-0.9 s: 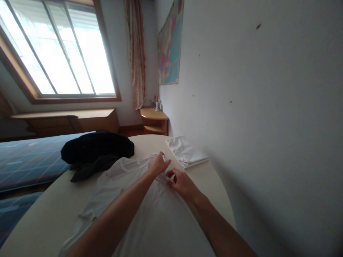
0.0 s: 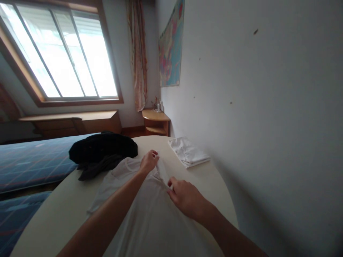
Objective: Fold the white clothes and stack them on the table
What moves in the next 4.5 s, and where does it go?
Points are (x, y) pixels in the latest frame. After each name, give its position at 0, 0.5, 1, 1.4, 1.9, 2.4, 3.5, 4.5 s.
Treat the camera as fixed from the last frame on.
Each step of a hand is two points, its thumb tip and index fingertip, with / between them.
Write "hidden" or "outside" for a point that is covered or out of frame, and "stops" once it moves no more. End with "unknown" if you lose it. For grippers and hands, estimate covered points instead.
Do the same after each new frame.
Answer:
white T-shirt: (149, 211) (144, 211) (146, 210) (147, 211) (157, 208) (154, 204) (152, 196) (157, 195)
left hand: (157, 157)/(156, 155) (150, 165)/(151, 161) (150, 168)/(150, 161) (151, 173)/(150, 166) (161, 168)/(163, 162) (138, 163)/(137, 159) (135, 158)/(137, 156) (150, 172)/(150, 165)
right hand: (169, 191)/(169, 189) (154, 210)/(151, 208) (154, 177)/(155, 169) (154, 177)/(155, 169) (164, 176)/(167, 166) (167, 171)/(169, 165) (157, 157)/(162, 151) (165, 166)/(166, 163)

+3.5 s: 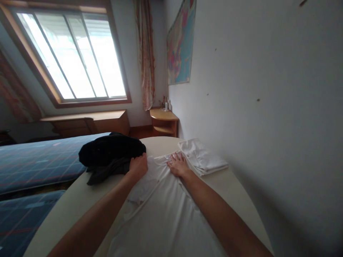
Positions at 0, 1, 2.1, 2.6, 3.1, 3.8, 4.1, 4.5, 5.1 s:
white T-shirt: (162, 206) (167, 206) (168, 227) (168, 225) (168, 211) (166, 203) (166, 203) (167, 203) (168, 210)
left hand: (143, 162)/(145, 160) (159, 178)/(159, 170) (178, 180)/(176, 173) (178, 186)/(178, 175) (179, 188)/(179, 175) (180, 188)/(178, 176) (180, 189)/(178, 175) (167, 182)/(164, 173) (168, 194)/(164, 182)
right hand: (167, 162)/(171, 155) (176, 173)/(177, 169) outside outside (176, 165)/(176, 162) (172, 151)/(173, 152) (170, 153)/(171, 153) (168, 156)/(171, 152) (172, 161)/(176, 156)

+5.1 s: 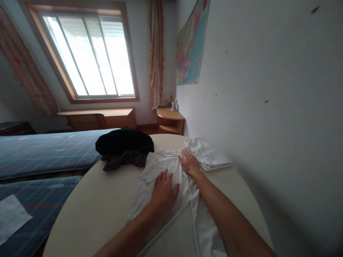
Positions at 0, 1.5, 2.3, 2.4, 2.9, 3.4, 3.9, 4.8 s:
white T-shirt: (174, 199) (164, 197) stops
left hand: (175, 184)/(171, 174) (142, 172)/(143, 169) (141, 173)/(144, 170) (140, 175)/(144, 172) (145, 176)/(151, 174) (145, 176)/(150, 173) (141, 174)/(146, 168) (139, 170)/(143, 168)
right hand: (179, 156)/(182, 152) (155, 158)/(158, 156) (152, 174)/(149, 174) (151, 179)/(151, 179) (152, 149)/(158, 150) (151, 147)/(152, 152) (152, 147)/(153, 142) (151, 171)/(153, 162)

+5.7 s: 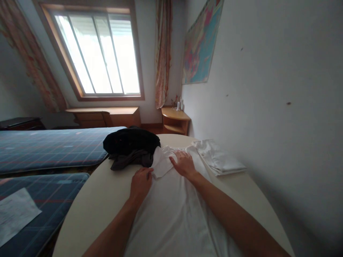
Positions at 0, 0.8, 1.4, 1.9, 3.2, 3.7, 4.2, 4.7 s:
white T-shirt: (173, 200) (175, 199) (177, 198) (182, 198) (184, 194) (185, 194) (187, 196) (187, 196)
left hand: (149, 173)/(153, 170) (158, 182)/(167, 177) (157, 185)/(167, 178) (163, 194)/(171, 188) (179, 203)/(179, 186) (178, 203)/(178, 185) unknown
right hand: (170, 158)/(173, 152) (155, 159)/(162, 151) (164, 151)/(165, 151) (171, 153)/(169, 147) (170, 141)/(171, 144) (171, 148)/(171, 143) (173, 151)/(176, 154) (179, 148)/(179, 147)

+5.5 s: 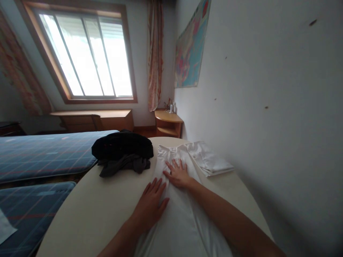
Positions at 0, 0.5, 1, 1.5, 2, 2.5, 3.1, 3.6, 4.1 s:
white T-shirt: (178, 196) (173, 190) (172, 190) (171, 188) (175, 195) (176, 198) (177, 200) (177, 203) (178, 203)
left hand: (166, 200)/(166, 185) (158, 200)/(159, 187) (157, 199)/(158, 184) (147, 208)/(146, 199) (132, 240)/(140, 221) outside/(161, 239) (121, 245)/(129, 222) (144, 248)/(150, 234) (171, 231)/(170, 223)
right hand: (163, 171)/(166, 162) (162, 157)/(165, 151) unknown

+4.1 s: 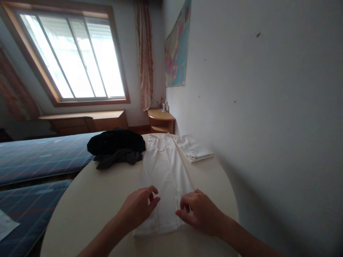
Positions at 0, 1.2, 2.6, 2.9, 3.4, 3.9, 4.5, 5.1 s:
white T-shirt: (164, 181) (165, 173) (165, 173) (165, 173) (166, 174) (166, 176) stops
left hand: (158, 200)/(158, 196) (148, 186)/(154, 187) (169, 205)/(172, 205) (168, 211)/(173, 209) (161, 222)/(161, 220) (156, 224)/(155, 228) (141, 235)/(145, 232) (150, 227)/(154, 231)
right hand: (177, 212)/(183, 212) (158, 148)/(161, 149) (159, 146)/(159, 145) (159, 148)/(159, 146) (166, 163)/(165, 162) (174, 217)/(167, 206) (169, 225)/(169, 225) (177, 234)/(171, 227)

